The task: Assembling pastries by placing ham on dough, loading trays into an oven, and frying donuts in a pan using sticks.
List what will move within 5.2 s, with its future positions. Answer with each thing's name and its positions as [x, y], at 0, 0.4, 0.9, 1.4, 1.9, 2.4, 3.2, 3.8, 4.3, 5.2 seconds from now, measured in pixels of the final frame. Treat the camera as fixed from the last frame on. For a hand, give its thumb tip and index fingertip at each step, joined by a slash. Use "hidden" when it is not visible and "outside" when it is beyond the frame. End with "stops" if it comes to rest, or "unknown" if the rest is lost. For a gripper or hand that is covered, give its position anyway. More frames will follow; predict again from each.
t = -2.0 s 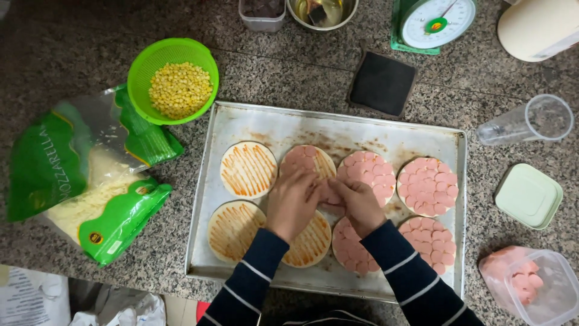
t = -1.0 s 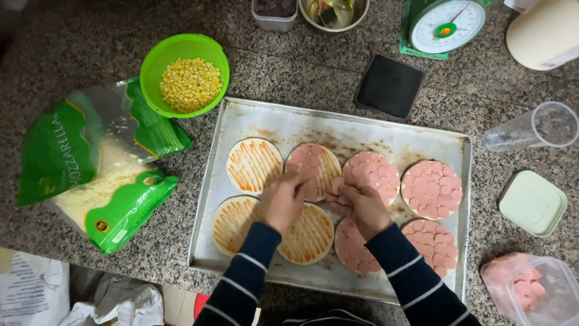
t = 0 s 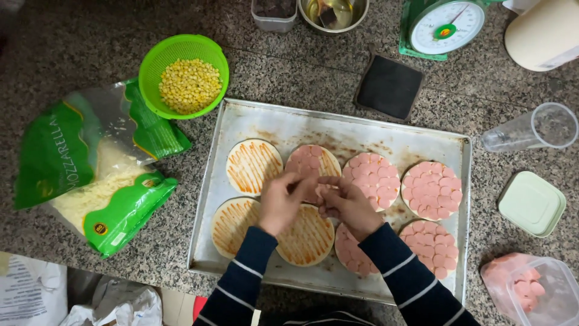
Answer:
handful of ham slices: [323, 192] [329, 186] [323, 184] [325, 189] [327, 188] [346, 185] [357, 181] [356, 181] [360, 180] hidden
left hand: [310, 182]/[308, 179] [302, 166]/[302, 164] [312, 173]/[308, 174] [298, 175]/[298, 175] [307, 174]/[301, 174] [315, 160]/[312, 159] [326, 154]/[316, 155] [338, 168]/[330, 169] [334, 160]/[328, 163] [358, 185]/[351, 192]
right hand: [321, 190]/[318, 181] [328, 188]/[326, 178] [323, 185]/[322, 179] [326, 190]/[325, 178] [330, 184]/[327, 179] [348, 181]/[344, 177] [353, 173]/[352, 176] [353, 171]/[350, 171] [361, 174]/[353, 176] [536, 238]/[529, 236]

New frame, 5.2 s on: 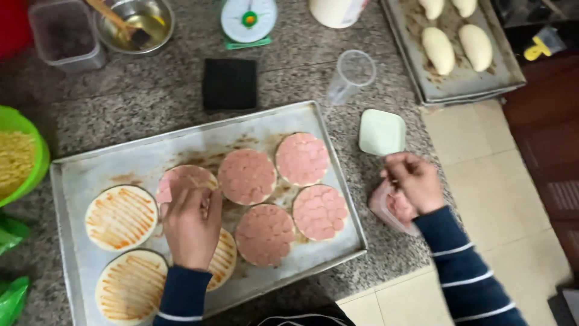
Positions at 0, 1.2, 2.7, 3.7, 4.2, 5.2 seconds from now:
handful of ham slices: hidden [334, 192] [250, 191] [242, 200] [241, 199] [238, 205]
left hand: [218, 191]/[213, 201] [314, 210]/[316, 200] [209, 187]/[203, 193] [228, 204]/[228, 206] [210, 204]/[209, 204] [221, 209]/[221, 209]
right hand: [386, 163]/[382, 163] [349, 176]/[323, 176] [244, 192]/[244, 185] [237, 191]/[230, 188] [233, 196]/[232, 190] [235, 184]/[229, 203]

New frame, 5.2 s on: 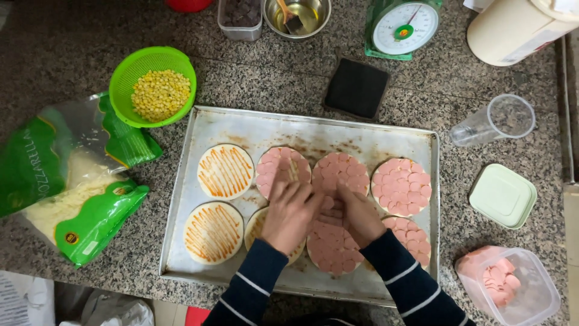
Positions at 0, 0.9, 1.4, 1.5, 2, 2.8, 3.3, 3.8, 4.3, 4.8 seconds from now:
handful of ham slices: [329, 201] [330, 198] [332, 197] [329, 198] [319, 199] [327, 189] [317, 192] [281, 168] [281, 163] [283, 168]
left hand: [320, 199]/[319, 199] [281, 190]/[280, 189] [292, 194]/[286, 181] [292, 194]/[285, 182] [313, 197]/[312, 192] [291, 162]/[286, 164] [315, 185]/[311, 183] [296, 174]/[292, 174] [294, 170]/[287, 167] [332, 195]/[326, 191]
right hand: [335, 180]/[320, 195] [331, 194]/[329, 189] [331, 197]/[331, 188] [329, 197]/[328, 190] [316, 192]/[313, 189] [324, 186]/[325, 184] [313, 185]/[312, 184] [317, 185]/[313, 187] [327, 186]/[323, 188] [527, 249]/[520, 246]

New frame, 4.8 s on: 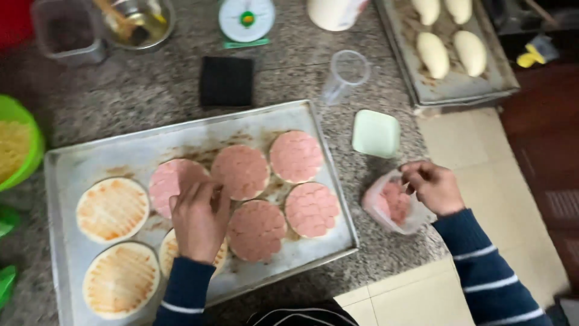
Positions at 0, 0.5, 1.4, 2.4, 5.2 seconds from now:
left hand: [229, 192]/[222, 191] [261, 204]/[258, 206] [255, 198]/[252, 197] [192, 195]/[187, 199] outside
right hand: [401, 172]/[397, 171] [381, 193]/[384, 194] [261, 194]/[258, 185] [236, 192]/[237, 193] [389, 197]/[378, 195]

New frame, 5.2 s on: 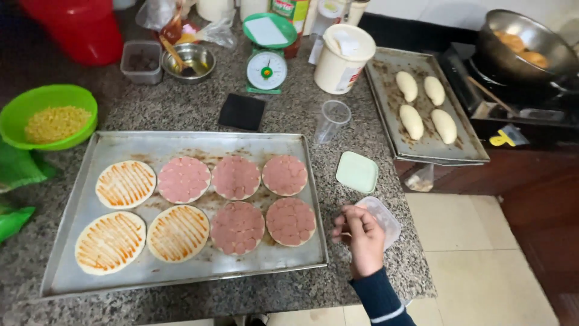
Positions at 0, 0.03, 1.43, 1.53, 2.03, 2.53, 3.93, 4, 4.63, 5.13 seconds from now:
wooden chopstick: [489, 95] [489, 95] hidden hidden hidden hidden [487, 85] [491, 83] outside outside
wooden chopstick: [491, 94] [491, 94] hidden hidden hidden hidden [489, 84] [493, 82] outside outside
left hand: outside/[368, 314] outside/[368, 314] outside outside outside outside [493, 112]/[497, 102] [496, 111]/[500, 103] outside outside
right hand: [351, 212]/[343, 211] [354, 215]/[347, 214] outside outside outside outside outside outside outside outside

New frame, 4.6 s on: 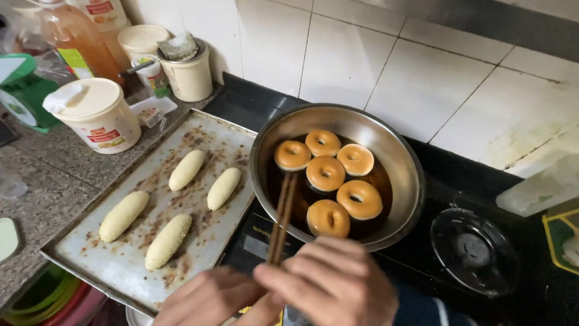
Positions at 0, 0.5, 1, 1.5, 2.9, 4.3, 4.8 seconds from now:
wooden chopstick: [279, 217] [299, 163] [293, 171] [300, 145] [321, 147] [236, 149] [209, 228]
wooden chopstick: [287, 219] [438, 184] [418, 213] [424, 159] [404, 152] [279, 150] [214, 225]
left hand: [282, 297]/[283, 288] [281, 170]/[286, 165] [281, 174]/[285, 172] [294, 142]/[298, 143] [314, 140]/[323, 145] [199, 220]/[200, 209] [212, 297]/[207, 282]
right hand: outside/[257, 272] [451, 178]/[437, 186] [431, 213]/[425, 213] [438, 162]/[431, 161] [418, 146]/[409, 151] [271, 227]/[269, 186] [215, 309]/[205, 263]

